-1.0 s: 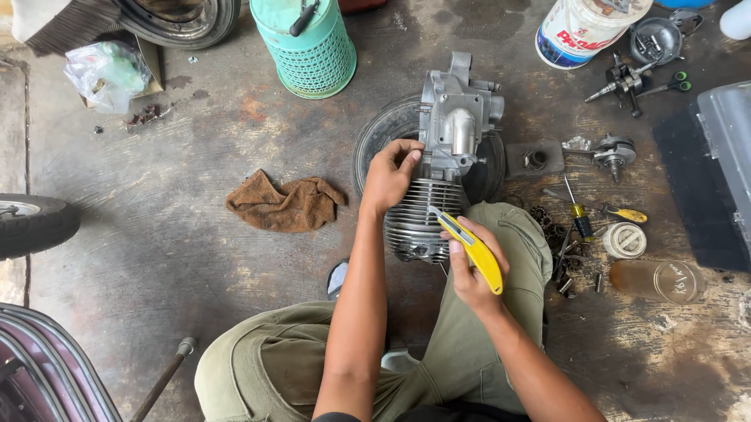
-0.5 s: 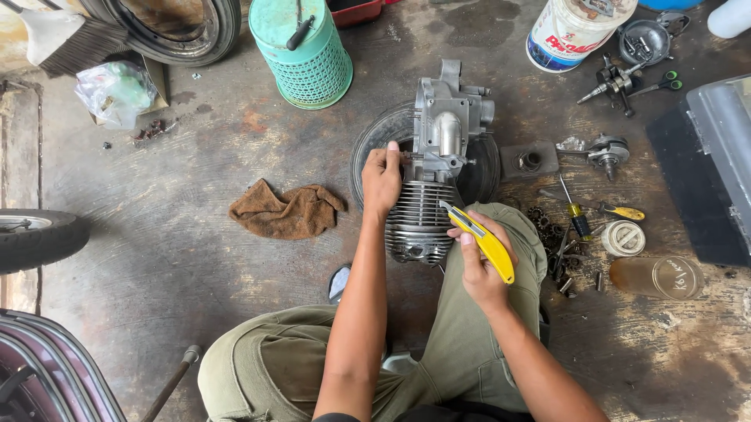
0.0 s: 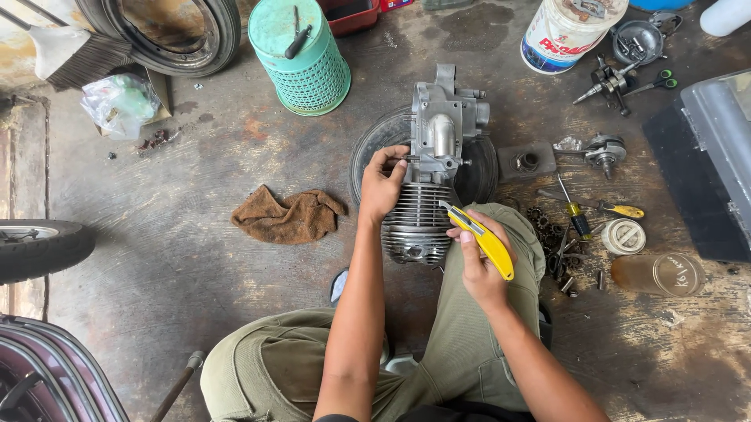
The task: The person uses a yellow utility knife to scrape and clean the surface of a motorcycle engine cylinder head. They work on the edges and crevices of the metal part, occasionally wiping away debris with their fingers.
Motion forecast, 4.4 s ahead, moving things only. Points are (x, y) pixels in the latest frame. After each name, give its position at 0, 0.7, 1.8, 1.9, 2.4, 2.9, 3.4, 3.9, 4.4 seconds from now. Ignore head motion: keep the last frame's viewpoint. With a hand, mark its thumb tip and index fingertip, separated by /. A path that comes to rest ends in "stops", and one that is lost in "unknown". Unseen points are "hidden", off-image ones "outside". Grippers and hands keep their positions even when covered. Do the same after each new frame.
yellow utility knife: (483, 238) (491, 230) (525, 221) (523, 220) (528, 219) (541, 211) (558, 181) (531, 166) (563, 110)
left hand: (406, 164)/(408, 153) (391, 162)/(402, 165) (393, 152)/(399, 145) (393, 151)/(398, 143) (408, 139)/(396, 115) (440, 97)/(447, 102) (376, 152)/(382, 144) (455, 154)/(392, 109) (435, 120)/(389, 96)
right hand: (465, 231)/(470, 211) (476, 223)/(479, 204) (512, 212)/(516, 193) (512, 212)/(515, 193) (515, 211)/(519, 191) (528, 204)/(530, 184) (547, 172)/(565, 149) (519, 157)/(532, 133) (549, 96)/(562, 80)

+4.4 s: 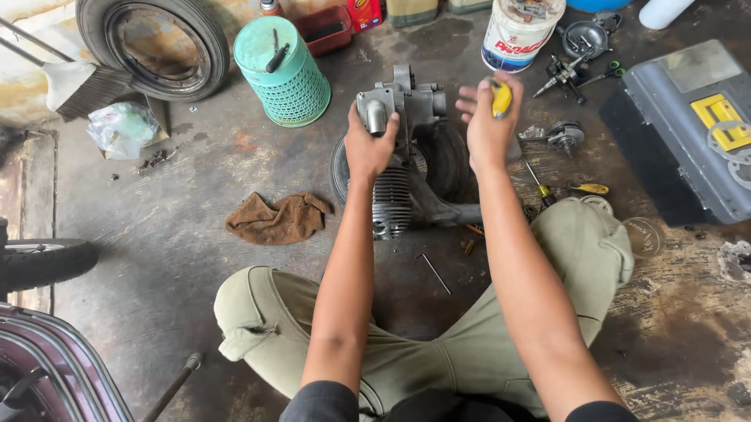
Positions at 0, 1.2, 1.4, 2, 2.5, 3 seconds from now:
yellow utility knife: (501, 97) (446, 134) (447, 134) (449, 135) (512, 119) (516, 113)
metal engine with finned cylinder head: (395, 156) (399, 150) (402, 150) (404, 148) stops
left hand: (394, 119)/(354, 103) (399, 112)/(352, 87) (404, 113)/(354, 85) (398, 96)/(360, 75) (433, 83)/(434, 89) (540, 128)/(541, 101)
right hand: (485, 86)/(496, 73) (433, 133)/(436, 115) (435, 134)/(439, 116) (435, 136)/(442, 115) (495, 107)/(501, 83) (523, 134)/(534, 120)

